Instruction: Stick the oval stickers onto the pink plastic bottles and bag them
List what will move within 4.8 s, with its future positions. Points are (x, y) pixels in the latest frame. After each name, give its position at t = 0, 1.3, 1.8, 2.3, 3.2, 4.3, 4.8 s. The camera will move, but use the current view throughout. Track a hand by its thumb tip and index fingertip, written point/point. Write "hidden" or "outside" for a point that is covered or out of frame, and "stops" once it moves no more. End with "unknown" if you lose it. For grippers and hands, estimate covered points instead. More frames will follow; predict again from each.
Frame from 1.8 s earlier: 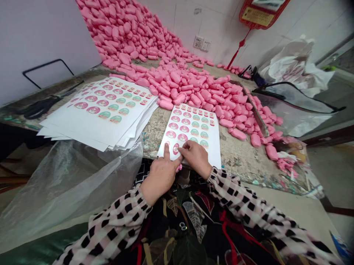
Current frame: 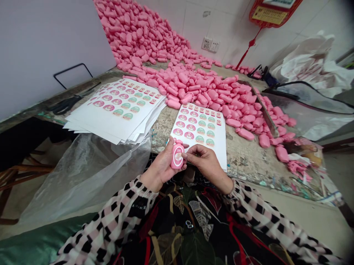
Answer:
pink plastic bottle: hidden hidden hidden (231, 122) (185, 157) (176, 159) (177, 160)
right hand: (184, 154)/(188, 156) (252, 137)/(254, 135) (249, 130)/(249, 126) (230, 124)/(232, 123) (194, 150)/(190, 144) (181, 138)/(181, 139) (180, 141)/(180, 143)

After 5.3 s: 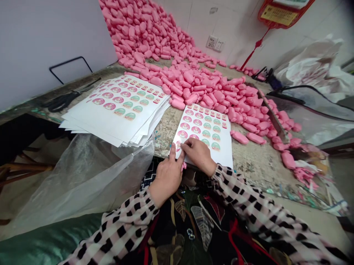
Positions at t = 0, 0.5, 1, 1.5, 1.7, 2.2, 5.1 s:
pink plastic bottle: (184, 166) (184, 166) (183, 166) (177, 168) (163, 162) (173, 160) hidden
oval pink sticker: (178, 146) (178, 145) (183, 143) (187, 144) (188, 142) (178, 161) hidden
left hand: (181, 166)/(184, 150) (182, 167)/(185, 149) (182, 167)/(185, 149) (177, 171)/(179, 150) (172, 161)/(170, 152) (170, 143)/(184, 149) (112, 173)/(108, 166)
right hand: (183, 144)/(185, 148) (181, 141)/(184, 143) (187, 140)/(191, 142) (191, 143)/(194, 146) (193, 142)/(195, 145) (183, 160)/(186, 160) (243, 135)/(241, 137)

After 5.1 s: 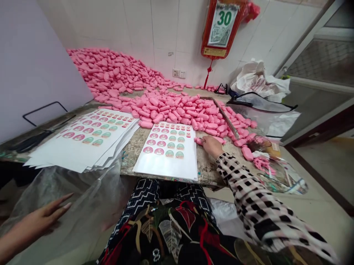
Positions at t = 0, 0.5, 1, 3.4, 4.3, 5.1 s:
pink plastic bottle: hidden hidden hidden (150, 130) (168, 155) (186, 145)
white sticker sheet: (168, 149) (168, 149) (165, 147) (94, 138) stops
left hand: (74, 202)/(72, 197) (108, 185)/(110, 176) (142, 186)/(146, 182) unknown
right hand: (201, 140)/(202, 142) (199, 143)/(203, 140) (173, 178)/(170, 174) (151, 128)/(153, 132) (202, 144)/(201, 142) (195, 138)/(195, 140)

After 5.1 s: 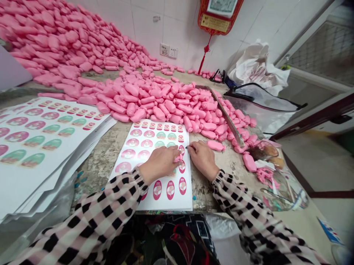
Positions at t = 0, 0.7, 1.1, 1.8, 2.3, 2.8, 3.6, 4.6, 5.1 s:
pink plastic bottle: (178, 158) (177, 163) (178, 162) (178, 164) (177, 164) (175, 163) (155, 173) (157, 174) (161, 181)
oval pink sticker: (181, 150) (181, 150) (181, 150) (181, 150) (182, 150) (187, 147) (159, 174) (159, 175) (163, 184)
left hand: (183, 162)/(182, 154) (181, 165)/(184, 156) (180, 165)/(184, 157) (178, 168)/(185, 158) (178, 171)/(187, 159) (179, 167)/(184, 155) (150, 150)/(165, 159) (153, 151)/(168, 160) (162, 167)/(176, 164)
right hand: (190, 146)/(190, 148) (188, 147)/(188, 148) (188, 147)/(189, 149) (187, 147)/(188, 149) (184, 147)/(188, 150) (191, 145)/(193, 147) (163, 173)/(168, 174) (163, 174)/(167, 172) (162, 171)/(165, 176)

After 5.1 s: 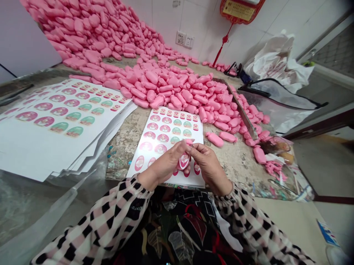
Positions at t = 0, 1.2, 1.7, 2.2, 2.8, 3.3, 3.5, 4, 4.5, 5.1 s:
pink plastic bottle: (215, 139) (214, 138) (190, 159) (176, 160) (194, 168) stops
right hand: (187, 147)/(187, 153) (215, 141)/(218, 140) (193, 163)/(192, 157) (207, 154)/(203, 152) (205, 148)/(204, 149) (205, 148)/(204, 149) (205, 148)/(204, 149) (204, 149)/(204, 149) (203, 150)/(203, 152) (201, 149)/(203, 152)

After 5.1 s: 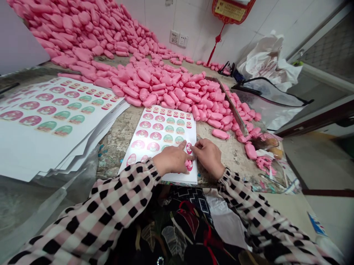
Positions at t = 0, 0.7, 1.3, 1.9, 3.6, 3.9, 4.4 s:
pink plastic bottle: (188, 163) (165, 158) (163, 161) (164, 165) hidden hidden hidden
pink plastic bottle: (220, 134) (220, 134) (220, 134) (220, 134) (205, 146) (155, 211) (169, 208)
oval pink sticker: (189, 149) (184, 154) (165, 162) (165, 166) hidden hidden hidden
small metal blade tool: hidden hidden hidden (179, 163) (213, 147) (171, 214) (185, 187)
left hand: (189, 173)/(196, 159) (163, 139)/(175, 146) (157, 141)/(172, 149) (161, 144)/(176, 150) unknown
right hand: (193, 146)/(196, 149) (189, 155)/(192, 156) (170, 162)/(174, 163) (174, 164)/(178, 163) (207, 153)/(207, 145) (175, 211)/(158, 196) (177, 193)/(170, 186)

